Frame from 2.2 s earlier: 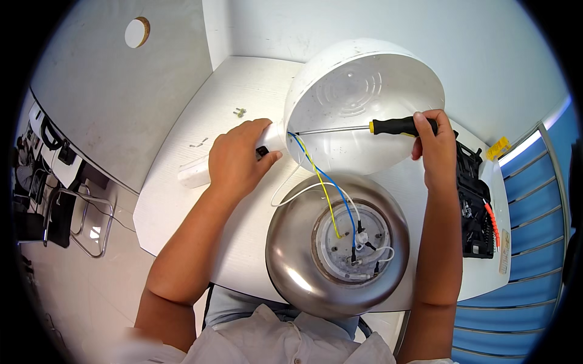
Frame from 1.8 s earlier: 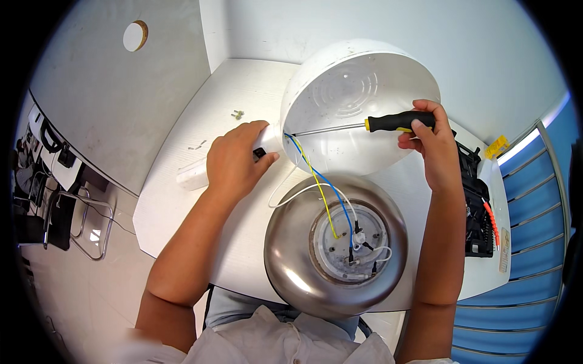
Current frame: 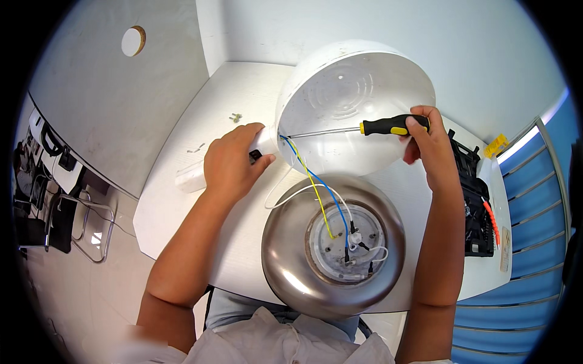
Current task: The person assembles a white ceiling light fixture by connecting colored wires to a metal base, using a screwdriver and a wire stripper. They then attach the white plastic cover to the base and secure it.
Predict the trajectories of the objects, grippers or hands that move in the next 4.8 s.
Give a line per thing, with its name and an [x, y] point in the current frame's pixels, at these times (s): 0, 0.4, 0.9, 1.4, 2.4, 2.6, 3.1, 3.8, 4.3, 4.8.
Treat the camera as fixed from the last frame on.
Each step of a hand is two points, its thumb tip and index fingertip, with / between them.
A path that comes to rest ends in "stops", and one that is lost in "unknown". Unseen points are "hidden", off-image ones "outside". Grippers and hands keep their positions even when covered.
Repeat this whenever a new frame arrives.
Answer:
white plastic cover with handle: [352, 108] [353, 108] [351, 107] [352, 108] [350, 108] [350, 108] [352, 109] [349, 110] [345, 107] [341, 103]
right hand: [408, 120]/[410, 114] [408, 118]/[409, 110] [406, 119]/[407, 103] [405, 116]/[405, 124] [414, 127]/[407, 113] [412, 127]/[405, 111] [409, 122]/[409, 108] [415, 116]/[406, 109] [411, 114]/[404, 108] [412, 111]/[402, 102]

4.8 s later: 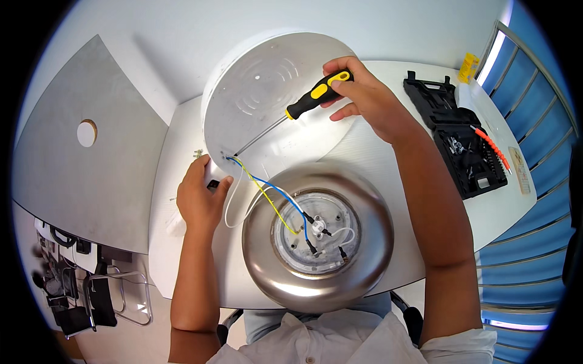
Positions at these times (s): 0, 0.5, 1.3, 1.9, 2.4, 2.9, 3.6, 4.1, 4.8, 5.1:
black and yellow screwdriver: [294, 110] [298, 113] [298, 114] [295, 112] [298, 115] [209, 209] [303, 224] [410, 122] [382, 132] [379, 131]
white plastic cover with handle: [276, 100] [275, 101] [276, 100] [275, 100] [270, 100] [262, 100] [257, 102] [277, 103] [273, 101] [272, 101]
left hand: [228, 181]/[209, 160] [228, 180]/[208, 161] [229, 180]/[209, 160] [228, 180]/[208, 160] [226, 177]/[206, 157] [228, 168]/[213, 149] [210, 172]/[195, 155] [225, 177]/[207, 153] [226, 184]/[211, 156] [229, 184]/[214, 156]
right hand: [333, 75]/[325, 71] [329, 82]/[333, 87] [329, 85]/[336, 94] [328, 83]/[333, 89] [312, 89]/[337, 82] [194, 338]/[164, 328] [273, 295]/[243, 295] [420, 143]/[416, 123] [395, 170]/[376, 157] [370, 202]/[358, 193]

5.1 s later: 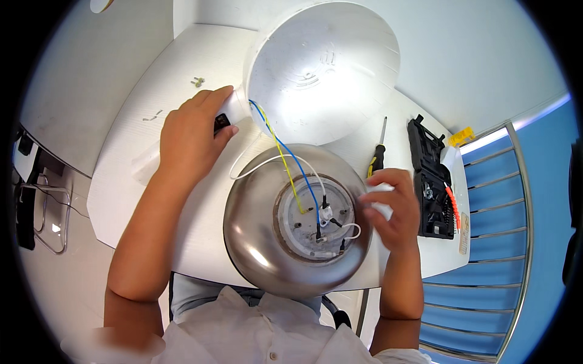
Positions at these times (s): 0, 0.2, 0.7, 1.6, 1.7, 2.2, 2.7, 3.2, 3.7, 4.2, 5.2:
left hand: [227, 130]/[227, 92] [228, 129]/[226, 90] [236, 123]/[231, 85] [241, 126]/[233, 91] [241, 125]/[232, 92] [241, 124]/[235, 91] [242, 123]/[231, 91] [240, 123]/[233, 91] stops
right hand: [366, 208]/[363, 196] [351, 219]/[350, 205] [346, 216]/[349, 208] [341, 218]/[345, 211] [340, 219]/[344, 212] [346, 239]/[330, 205] [334, 234]/[323, 203] [328, 232]/[322, 207] [333, 235]/[322, 202] [357, 246]/[334, 213] [339, 245]/[338, 227]

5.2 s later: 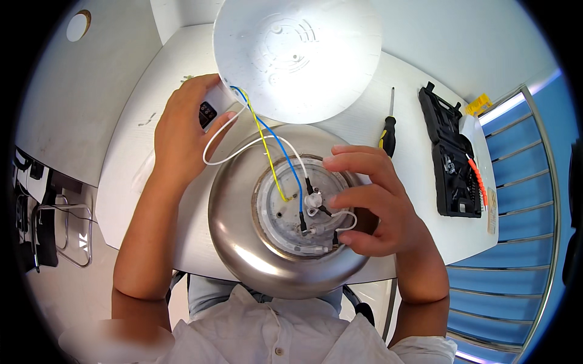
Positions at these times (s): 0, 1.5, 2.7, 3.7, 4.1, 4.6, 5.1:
right hand: [343, 233]/[339, 212] [326, 255]/[325, 226] [332, 245]/[328, 197] [343, 236]/[336, 210] [349, 229]/[340, 182] [335, 219]/[332, 186] [359, 181]/[343, 160]

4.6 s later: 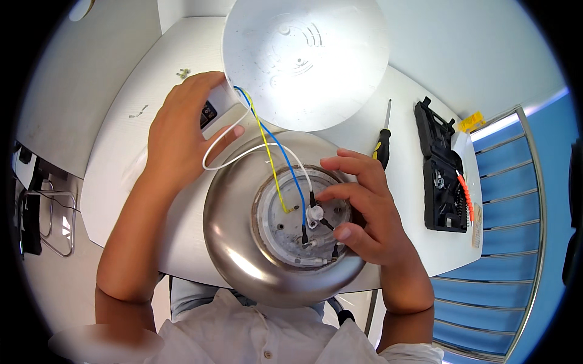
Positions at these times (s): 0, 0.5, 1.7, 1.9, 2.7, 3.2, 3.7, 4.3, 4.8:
white plastic cover with handle: [305, 56] [311, 57] [291, 45] stops
left hand: [238, 124]/[221, 76] [255, 147]/[221, 76] [196, 109]/[197, 76] [194, 110]/[194, 78] [197, 104]/[194, 68] [198, 110]/[200, 77] stops
right hand: [329, 231]/[326, 197] [356, 196]/[340, 172] [353, 149]/[354, 147] [349, 150]/[350, 148] [351, 149]/[348, 144] [402, 144]/[400, 136] [433, 185]/[435, 182] [444, 177]/[442, 175] [438, 181]/[436, 179]

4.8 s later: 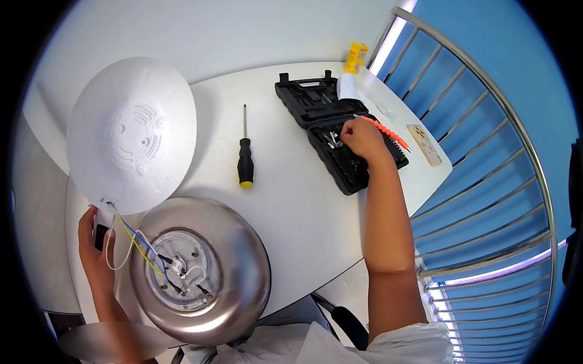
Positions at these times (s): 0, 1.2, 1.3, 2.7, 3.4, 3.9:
small silver socket bit: hidden hidden hidden [335, 126] [304, 133] [294, 124]
right hand: [344, 138]/[342, 138] [345, 142]/[340, 136] [344, 142]/[337, 135] [340, 126]/[338, 116] [301, 138]/[298, 133] [297, 131]/[296, 120]

